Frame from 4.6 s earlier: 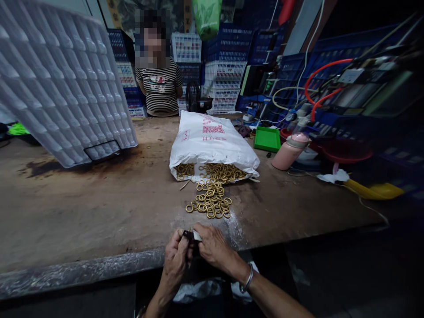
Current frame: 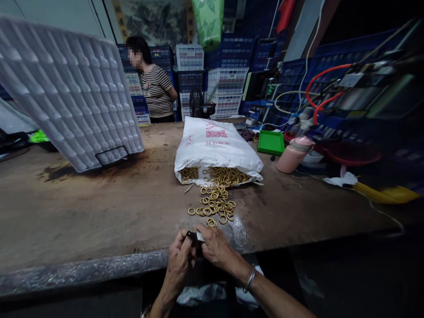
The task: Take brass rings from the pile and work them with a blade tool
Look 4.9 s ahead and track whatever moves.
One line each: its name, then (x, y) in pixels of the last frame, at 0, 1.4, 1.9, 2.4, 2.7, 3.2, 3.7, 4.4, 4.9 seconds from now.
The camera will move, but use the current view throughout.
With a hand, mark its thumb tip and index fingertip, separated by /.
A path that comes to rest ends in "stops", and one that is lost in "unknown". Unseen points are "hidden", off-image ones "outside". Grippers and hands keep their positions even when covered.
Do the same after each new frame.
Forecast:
blade tool with white wrapped handle: (197, 236) (188, 211) (199, 214) (199, 220) (196, 229) (198, 230) (192, 238) (197, 226) (200, 187)
brass ring: hidden hidden (190, 223) (189, 232) (187, 231) (187, 233) (186, 234) (187, 241) hidden
right hand: (207, 244)/(197, 237) (195, 216)/(192, 207) (194, 221)/(191, 220) (190, 227)/(191, 233) (189, 231)/(192, 238) (198, 234)/(195, 237) (201, 244)/(193, 239) (205, 233)/(201, 227) (205, 191)/(203, 186)

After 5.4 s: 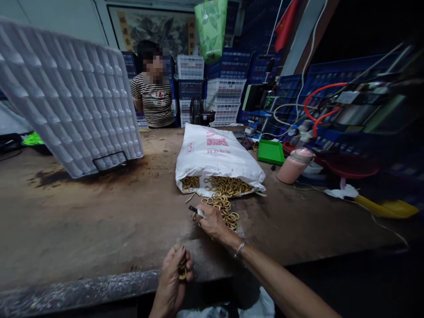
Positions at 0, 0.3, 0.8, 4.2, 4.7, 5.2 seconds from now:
blade tool with white wrapped handle: (198, 212) (197, 235) (198, 240) hidden hidden (207, 243)
brass ring: (196, 217) (188, 241) (187, 248) hidden hidden hidden
left hand: (184, 247)/(183, 255) (185, 245)/(183, 244) (187, 247)/(187, 250) unknown
right hand: (202, 217)/(197, 217) (193, 240)/(193, 244) (190, 240)/(194, 250) unknown

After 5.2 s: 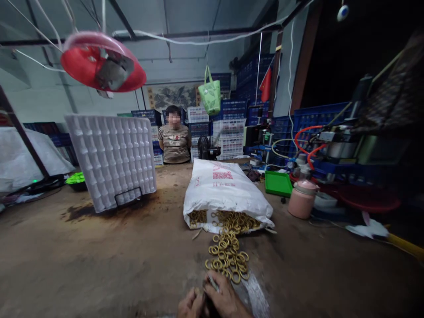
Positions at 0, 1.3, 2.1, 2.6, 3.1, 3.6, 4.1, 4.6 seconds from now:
blade tool with white wrapped handle: (213, 284) (206, 293) (215, 264) (213, 242) (210, 247) (213, 259) (211, 264) (206, 272)
brass ring: hidden (200, 289) (195, 295) (192, 296) hidden hidden hidden hidden
brass ring: hidden hidden hidden hidden hidden (205, 272) (202, 284) (197, 286)
right hand: (207, 281)/(206, 286) (215, 302)/(206, 295) (222, 271)/(215, 264) (217, 248)/(216, 244) (214, 250)/(213, 248) (209, 267)/(206, 266) (201, 276)/(202, 282) (198, 278)/(200, 287)

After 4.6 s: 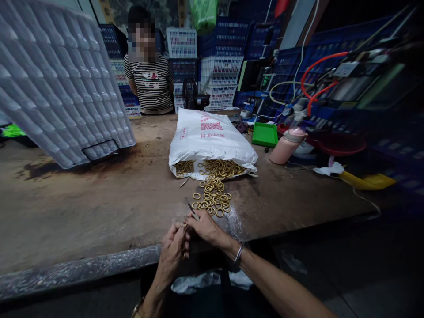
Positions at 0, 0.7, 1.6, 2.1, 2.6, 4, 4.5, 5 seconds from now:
blade tool with white wrapped handle: (194, 214) (189, 226) (197, 215) (213, 208) (204, 204) (197, 227) (193, 228) (196, 199)
bunch of brass rings: hidden (181, 250) (200, 272) hidden hidden hidden hidden hidden
brass ring: hidden hidden hidden hidden hidden (190, 225) (187, 227) (188, 236)
left hand: (185, 225)/(185, 232) (182, 225)/(181, 228) (203, 260)/(201, 256) (202, 258)/(201, 249) (197, 245)/(198, 248) (191, 224)/(191, 228) (192, 227)/(189, 230) (189, 239)/(188, 244)
right hand: (186, 219)/(188, 225) (197, 231)/(188, 228) (203, 220)/(199, 219) (216, 213)/(208, 206) (211, 209)/(205, 206) (203, 231)/(196, 229) (201, 232)/(195, 228) (203, 206)/(199, 200)

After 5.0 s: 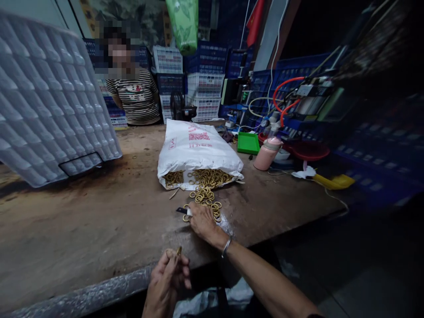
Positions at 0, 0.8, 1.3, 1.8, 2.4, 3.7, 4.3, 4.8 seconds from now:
blade tool with white wrapped handle: (186, 211) (182, 206) (181, 230) (181, 228) (183, 229) (188, 214) (185, 219) (184, 222)
brass ring: (178, 253) (169, 257) hidden hidden hidden (165, 266) hidden hidden
brass ring: hidden hidden (172, 237) (172, 242) (173, 238) (168, 256) hidden hidden
left hand: (180, 256)/(179, 262) (169, 241)/(170, 243) (170, 239)/(172, 237) (173, 241)/(174, 244) (172, 242)/(173, 244) (169, 242)/(172, 247) (179, 240)/(180, 239) (176, 238)/(176, 245)
right hand: (194, 218)/(190, 212) (187, 210)/(185, 205) (174, 234)/(175, 235) (175, 233)/(179, 242) (179, 233)/(177, 239) (192, 218)/(190, 216) (177, 230)/(176, 234) (178, 228)/(179, 235)

